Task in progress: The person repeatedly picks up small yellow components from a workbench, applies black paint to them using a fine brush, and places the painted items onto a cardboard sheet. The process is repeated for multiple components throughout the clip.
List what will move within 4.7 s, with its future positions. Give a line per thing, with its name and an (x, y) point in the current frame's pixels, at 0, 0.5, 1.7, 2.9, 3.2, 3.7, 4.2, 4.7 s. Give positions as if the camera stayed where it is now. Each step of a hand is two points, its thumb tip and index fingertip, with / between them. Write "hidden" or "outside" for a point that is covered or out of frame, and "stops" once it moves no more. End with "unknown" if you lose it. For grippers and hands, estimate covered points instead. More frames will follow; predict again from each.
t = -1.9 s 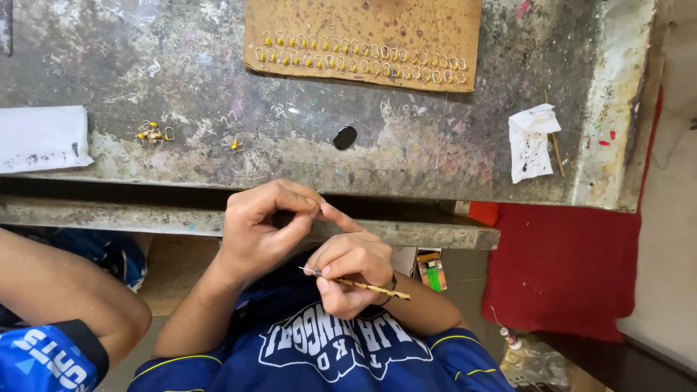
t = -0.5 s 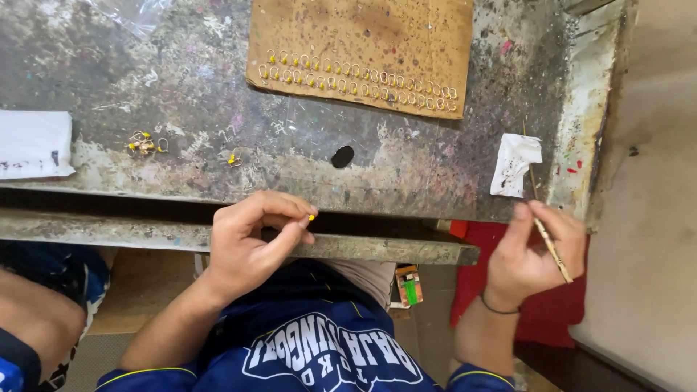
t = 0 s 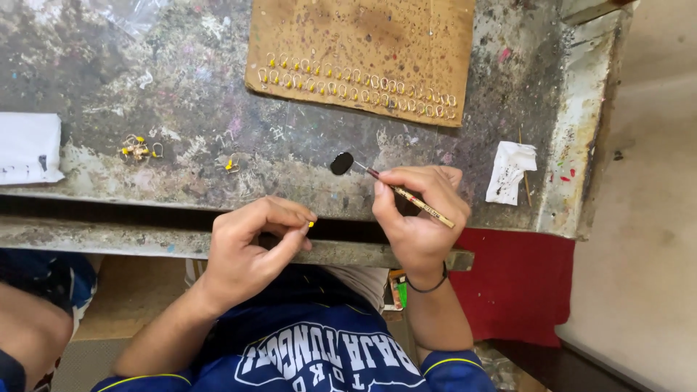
fine paintbrush with patterned handle: (404, 194) (399, 188) (359, 258) stops
right hand: (374, 176)/(382, 179) (373, 172)/(377, 175) (324, 244)/(340, 249) stops

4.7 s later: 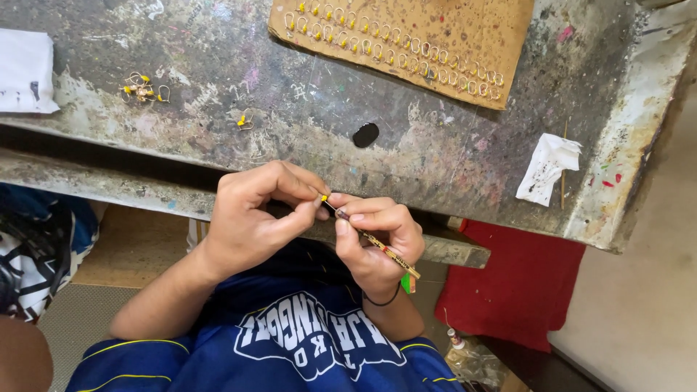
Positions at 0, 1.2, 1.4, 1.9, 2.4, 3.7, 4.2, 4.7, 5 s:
fine paintbrush with patterned handle: (372, 240) (380, 244) (434, 212) (429, 173) (429, 171) (376, 237) stops
right hand: (336, 218)/(351, 225) (348, 221)/(364, 226) (399, 184)/(409, 186) (404, 151)/(407, 154) (404, 151)/(409, 154) (341, 219)/(359, 226) stops

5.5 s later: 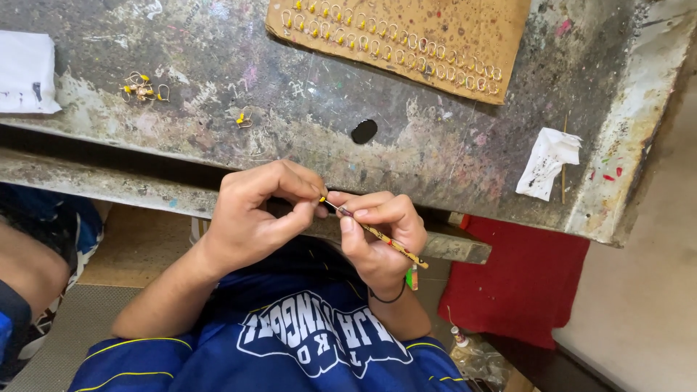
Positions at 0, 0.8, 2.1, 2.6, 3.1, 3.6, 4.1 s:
fine paintbrush with patterned handle: (376, 233) (375, 234) (435, 184) (426, 170) (412, 241) (372, 237) (372, 237)
right hand: (340, 217)/(359, 222) (341, 216)/(357, 221) (411, 163)/(417, 168) (402, 153)/(407, 155) (386, 225)/(389, 222) (334, 222)/(351, 228) (334, 220)/(348, 225)

